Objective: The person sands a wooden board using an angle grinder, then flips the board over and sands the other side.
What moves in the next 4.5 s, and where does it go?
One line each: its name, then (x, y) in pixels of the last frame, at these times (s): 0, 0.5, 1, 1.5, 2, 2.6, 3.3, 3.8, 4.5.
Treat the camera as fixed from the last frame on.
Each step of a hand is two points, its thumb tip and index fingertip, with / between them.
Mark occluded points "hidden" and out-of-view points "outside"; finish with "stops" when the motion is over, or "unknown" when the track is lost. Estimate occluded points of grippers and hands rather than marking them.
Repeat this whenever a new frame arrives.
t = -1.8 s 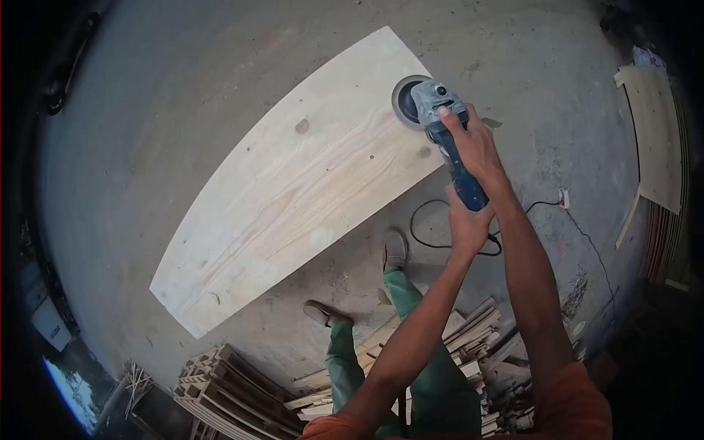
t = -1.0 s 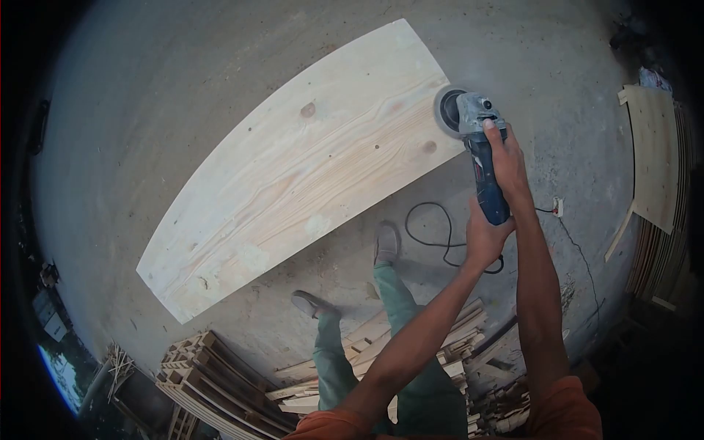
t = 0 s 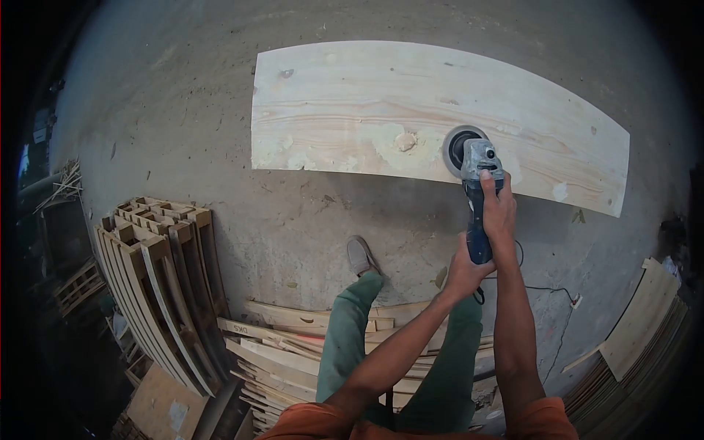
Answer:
blue and silver angle grinder: (480, 184) (455, 184) (488, 204) (568, 224) (597, 223) (625, 232) (561, 216) (485, 206) (377, 197)
left hand: (498, 260)/(477, 239) (478, 260)/(458, 240) (502, 276)/(484, 254) (565, 290)/(552, 268) (594, 280)/(583, 262) (616, 279)/(608, 259) (563, 278)/(545, 257) (506, 277)/(485, 257) (412, 274)/(394, 250)
right hand: (484, 172)/(492, 173) (459, 169)/(469, 171) (495, 195)/(504, 193) (584, 219)/(580, 216) (613, 220)/(605, 219) (638, 229)/(626, 229) (572, 210)/(567, 204) (490, 197)/(495, 193) (362, 191)/(386, 184)

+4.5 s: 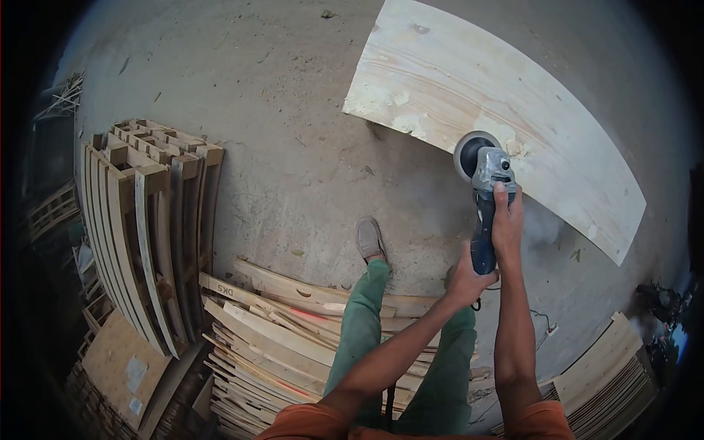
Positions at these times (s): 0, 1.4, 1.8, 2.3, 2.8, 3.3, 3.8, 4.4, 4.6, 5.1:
blue and silver angle grinder: (489, 191) (378, 132) (378, 119) (394, 44) (410, 25) (371, 118) (440, 172) (491, 198) (507, 201) (525, 202)
left hand: (497, 273)/(477, 246) (412, 223)/(391, 203) (416, 205)/(394, 186) (444, 115)/(414, 107) (462, 93)/(435, 87) (412, 204)/(388, 170) (444, 260)/(429, 234) (483, 278)/(470, 251) (494, 282)/(480, 252) (514, 280)/(500, 253)
right hand: (500, 183)/(502, 182) (365, 113)/(393, 123) (366, 99)/(396, 109) (384, 18)/(411, 39) outside/(428, 23) (360, 96)/(395, 103) (439, 156)/(456, 161) (506, 188)/(508, 191) (526, 195)/(525, 194) (544, 193)/(541, 197)

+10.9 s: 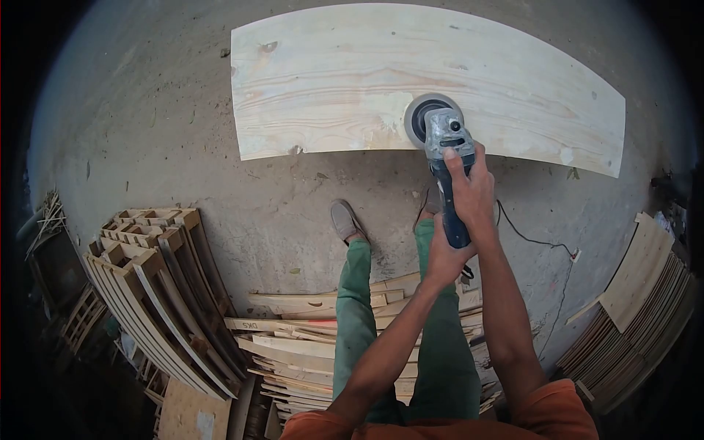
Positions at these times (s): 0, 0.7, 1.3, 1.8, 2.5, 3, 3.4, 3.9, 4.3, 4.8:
blue and silver angle grinder: (445, 158) (459, 150) (457, 153) (464, 156) (456, 150) (446, 143) (443, 147) (470, 162) (478, 155) (470, 149)
left hand: (481, 238)/(455, 214) (490, 233)/(463, 209) (484, 237)/(458, 211) (487, 240)/(460, 212) (484, 233)/(456, 209) (482, 230)/(453, 206) (481, 229)/(452, 206) (488, 249)/(464, 218) (501, 234)/(472, 211) (502, 225)/(473, 202)
right hand: (447, 147)/(464, 142) (463, 139)/(474, 138) (460, 144)/(473, 143) (470, 143)/(476, 142) (462, 136)/(474, 137) (448, 131)/(462, 132) (446, 134)/(460, 132) (474, 149)/(482, 145) (484, 141)/(489, 141) (470, 141)/(478, 138)

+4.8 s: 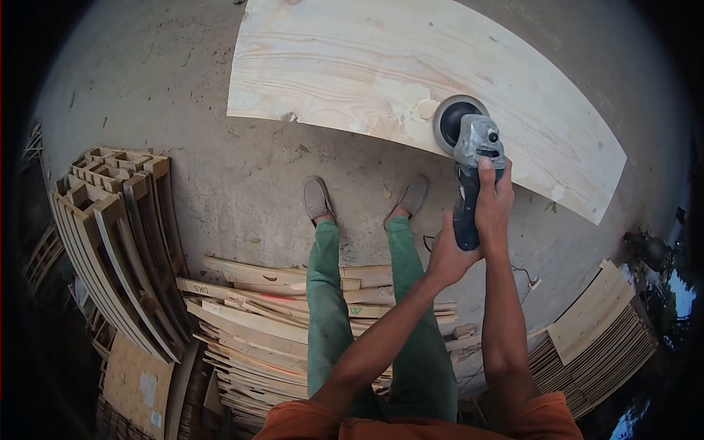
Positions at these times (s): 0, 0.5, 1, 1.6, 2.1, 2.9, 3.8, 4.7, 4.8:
blue and silver angle grinder: (475, 164) (458, 154) (473, 163) (451, 150) (467, 163) (461, 165) (471, 160) (448, 150) (465, 158)
left hand: (486, 246)/(462, 216) (483, 235)/(456, 209) (488, 245)/(460, 216) (478, 233)/(449, 205) (478, 247)/(455, 215) (475, 250)/(451, 218) (477, 242)/(452, 209) (468, 238)/(441, 207) (473, 243)/(446, 213)
right hand: (482, 157)/(486, 155) (465, 148)/(475, 144) (480, 155)/(485, 153) (458, 146)/(470, 140) (474, 152)/(481, 151) (471, 158)/(479, 155) (482, 148)/(484, 152) (463, 146)/(466, 148) (477, 149)/(481, 150)

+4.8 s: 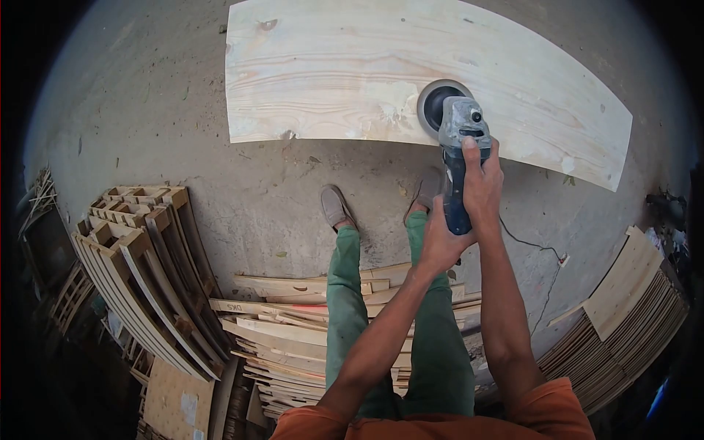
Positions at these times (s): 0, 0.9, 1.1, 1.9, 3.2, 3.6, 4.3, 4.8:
blue and silver angle grinder: (461, 146) (460, 153) (449, 149) (444, 145) (452, 152) (445, 151) (458, 158) (442, 147)
left hand: (482, 230)/(453, 204) (480, 236)/(452, 206) (473, 229)/(445, 201) (470, 232)/(442, 204) (474, 237)/(449, 209) (471, 234)/(444, 203) (475, 242)/(451, 210) (472, 229)/(447, 201)
right hand: (466, 136)/(476, 135) (466, 141)/(475, 140) (451, 138)/(465, 135) (448, 131)/(462, 134) (461, 140)/(471, 142) (451, 143)/(464, 141) (467, 148)/(475, 147) (448, 142)/(462, 137)

